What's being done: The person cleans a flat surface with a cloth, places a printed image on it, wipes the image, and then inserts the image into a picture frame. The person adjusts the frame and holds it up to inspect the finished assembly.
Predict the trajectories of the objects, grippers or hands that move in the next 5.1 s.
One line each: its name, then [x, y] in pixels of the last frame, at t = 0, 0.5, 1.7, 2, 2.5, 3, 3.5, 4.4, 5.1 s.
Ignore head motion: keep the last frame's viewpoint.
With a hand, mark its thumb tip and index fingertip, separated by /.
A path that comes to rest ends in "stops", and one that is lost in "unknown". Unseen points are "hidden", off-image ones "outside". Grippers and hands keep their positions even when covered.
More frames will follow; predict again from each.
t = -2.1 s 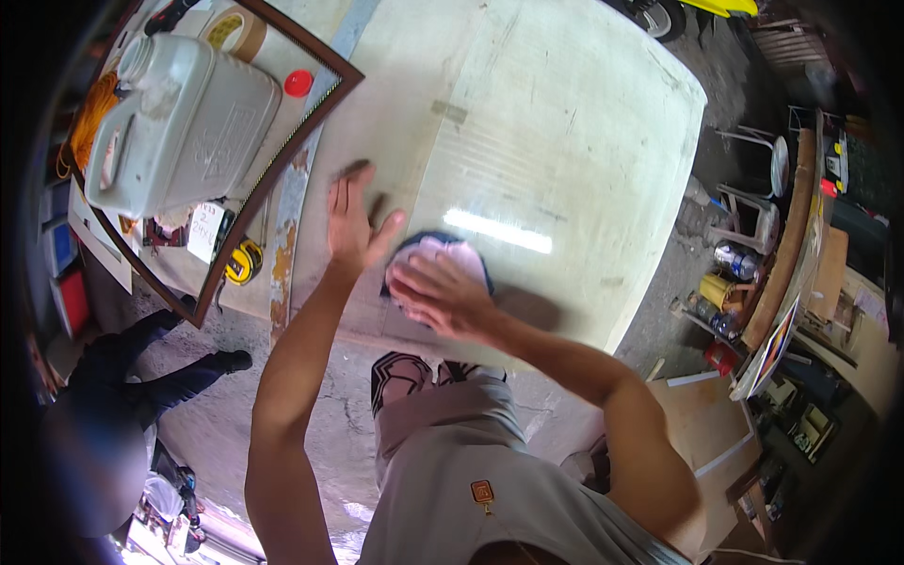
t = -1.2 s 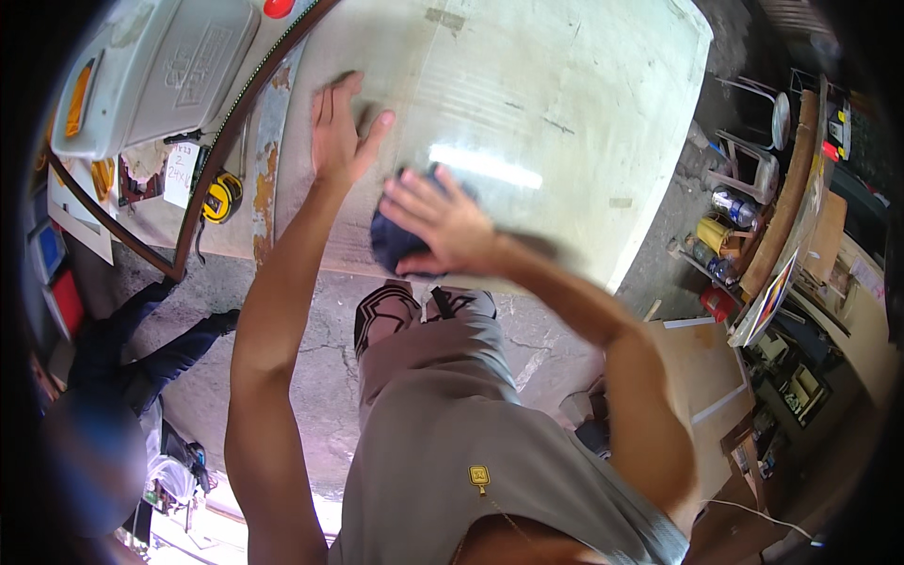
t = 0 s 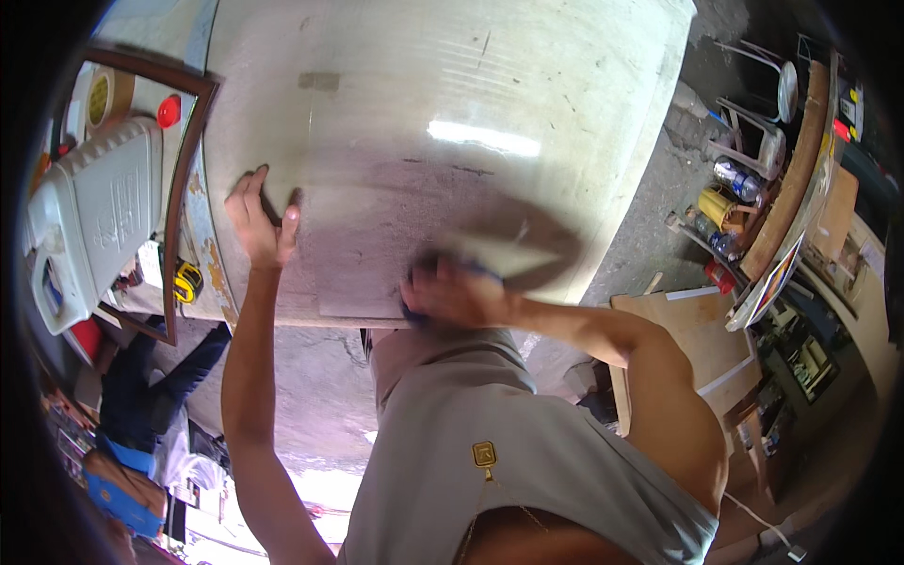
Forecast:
round blue cloth with pink face: [449, 290] [501, 287] [488, 288] [485, 289] [511, 82] [434, 89] [357, 106] [384, 274] [492, 257]
left hand: [299, 200]/[262, 166] [308, 207]/[277, 168] [299, 200]/[265, 154] [296, 195]/[262, 151] [300, 201]/[262, 153] [305, 201]/[264, 152] [293, 200]/[256, 162] [291, 203]/[250, 160] [344, 146]/[300, 134]
right hand: [427, 249]/[411, 214] [495, 222]/[498, 190] [625, 8]/outside [455, 291]/[474, 252] [460, 83]/[488, 43] outside [330, 145]/[315, 104] [369, 301]/[359, 265] [463, 254]/[488, 230]

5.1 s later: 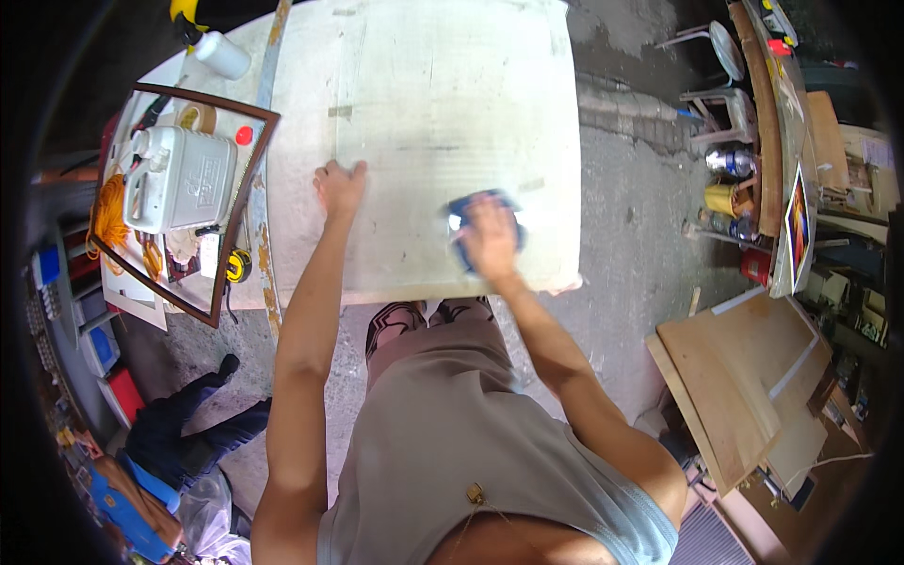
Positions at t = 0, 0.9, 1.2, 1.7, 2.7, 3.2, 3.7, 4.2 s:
round blue cloth with pink face: [484, 230] [533, 34] [717, 65] [757, 44] [564, 133] [491, 62] [458, 208] [431, 260]
left hand: [360, 167]/[330, 166] [590, 38]/[552, 68] [750, 139]/[709, 112] [344, 198]/[359, 187] [350, 361]/[347, 356] [303, 232]/[279, 218] [195, 31]/[167, 40] [231, 16]/[220, 14]
right hand: [459, 232]/[474, 207] [488, 9]/[504, 1] [694, 55]/[699, 36] [720, 33]/[717, 32] [552, 113]/[550, 119] [455, 67]/[467, 43] [434, 229]/[430, 196] [421, 276]/[409, 248]

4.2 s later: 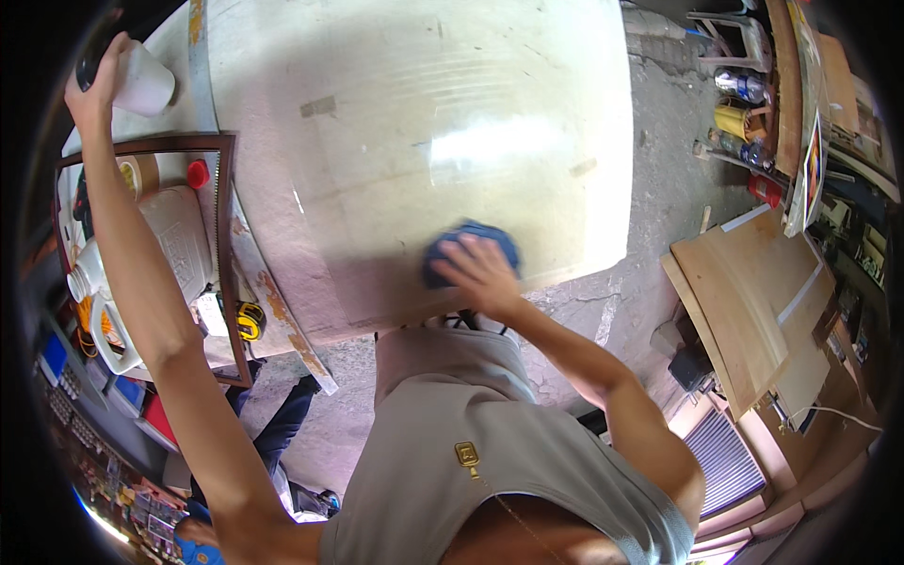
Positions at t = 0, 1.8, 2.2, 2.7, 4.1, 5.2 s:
round blue cloth with pink face: [472, 258] [462, 224] [515, 136] [383, 223] [173, 289] hidden
round navy cloth with pink edging: hidden hidden hidden hidden [238, 366] [383, 239]
right hand: [461, 276]/[444, 250] [465, 213]/[459, 198] [476, 133]/[486, 93] [377, 232]/[362, 200] [226, 385]/[211, 375] [348, 278]/[337, 243]

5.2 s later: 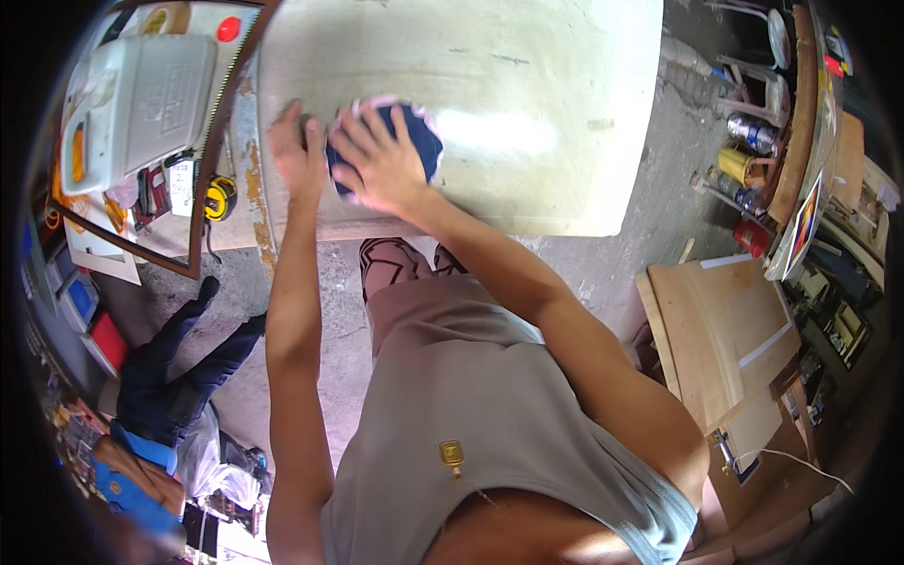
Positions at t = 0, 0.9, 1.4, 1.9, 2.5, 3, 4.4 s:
round navy cloth with pink edging: [384, 148] [444, 154] [582, 6] outside [366, 37] [460, 169] [354, 146]
left hand: [313, 119]/[299, 104] [301, 148]/[275, 114] [337, 157]/[295, 116] [355, 155]/[303, 121] [330, 165]/[274, 123] [288, 150]/[265, 103] [284, 158]/[255, 116]
right hand: [339, 175]/[338, 136] [417, 160]/[413, 129] [397, 43]/[398, 22] outside [326, 69]/[314, 31] [428, 189]/[425, 147] [320, 185]/[307, 146]

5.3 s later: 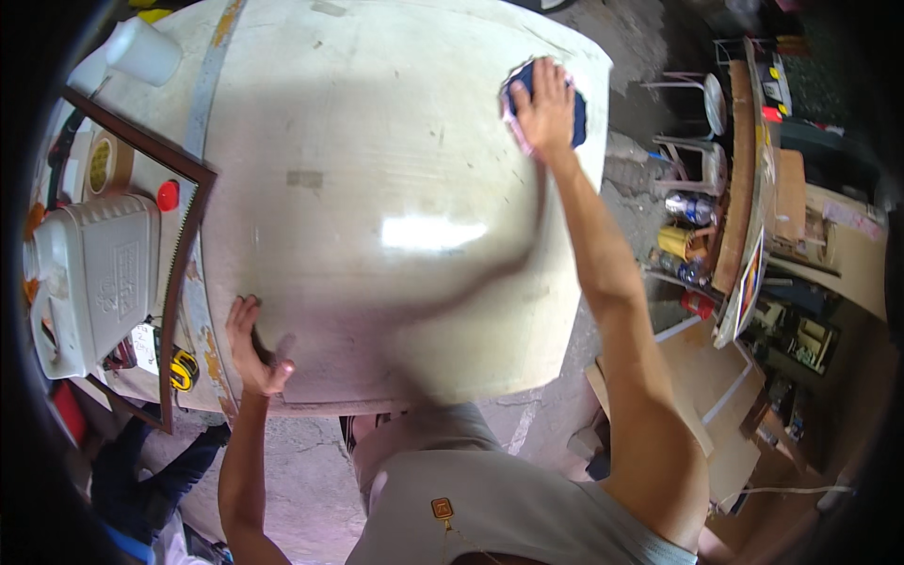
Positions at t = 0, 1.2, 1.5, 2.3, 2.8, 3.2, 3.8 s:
round navy cloth with pink edging: [542, 109] [269, 433] [63, 328] hidden hidden hidden hidden
left hand: [293, 361]/[254, 304] [261, 434]/[225, 400] [60, 355]/[66, 330] [569, 344]/[551, 333] [731, 268]/[726, 256] [729, 238]/[724, 229] [734, 242]/[727, 241]
right hand: [516, 87]/[542, 60] [251, 400]/[236, 397] [348, 410]/[345, 371] [500, 418]/[490, 414] [711, 361]/[706, 357] [729, 308]/[726, 308] [730, 314]/[728, 315]

